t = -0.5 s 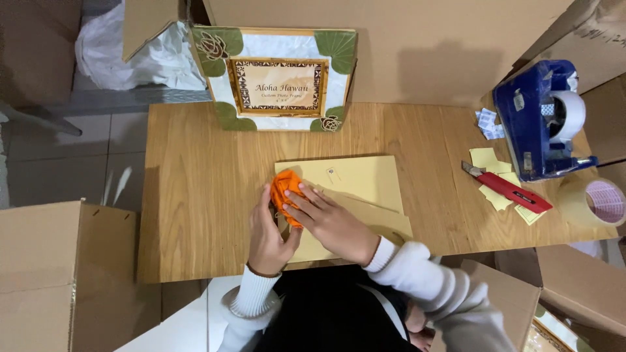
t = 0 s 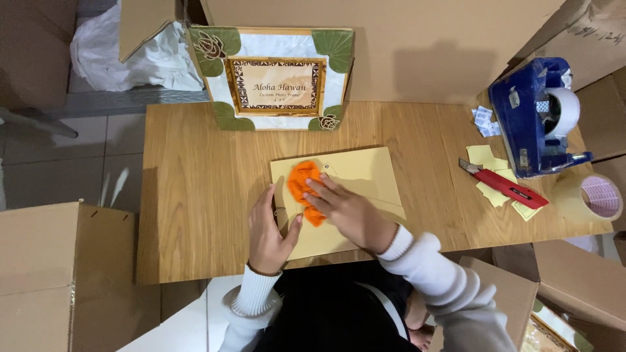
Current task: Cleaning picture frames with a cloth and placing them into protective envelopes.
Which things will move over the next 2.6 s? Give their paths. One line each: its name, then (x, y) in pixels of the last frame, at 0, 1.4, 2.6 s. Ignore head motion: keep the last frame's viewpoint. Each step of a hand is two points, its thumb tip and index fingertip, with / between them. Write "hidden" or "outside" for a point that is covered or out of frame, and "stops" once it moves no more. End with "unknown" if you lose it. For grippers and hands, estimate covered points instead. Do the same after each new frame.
orange cloth: (306, 191) (385, 167) (409, 143)
left hand: (299, 219)/(273, 185) (299, 217)/(293, 193) (298, 215)/(268, 182)
right hand: (328, 210)/(305, 195) (381, 198)/(373, 140) (400, 141)/(411, 128)

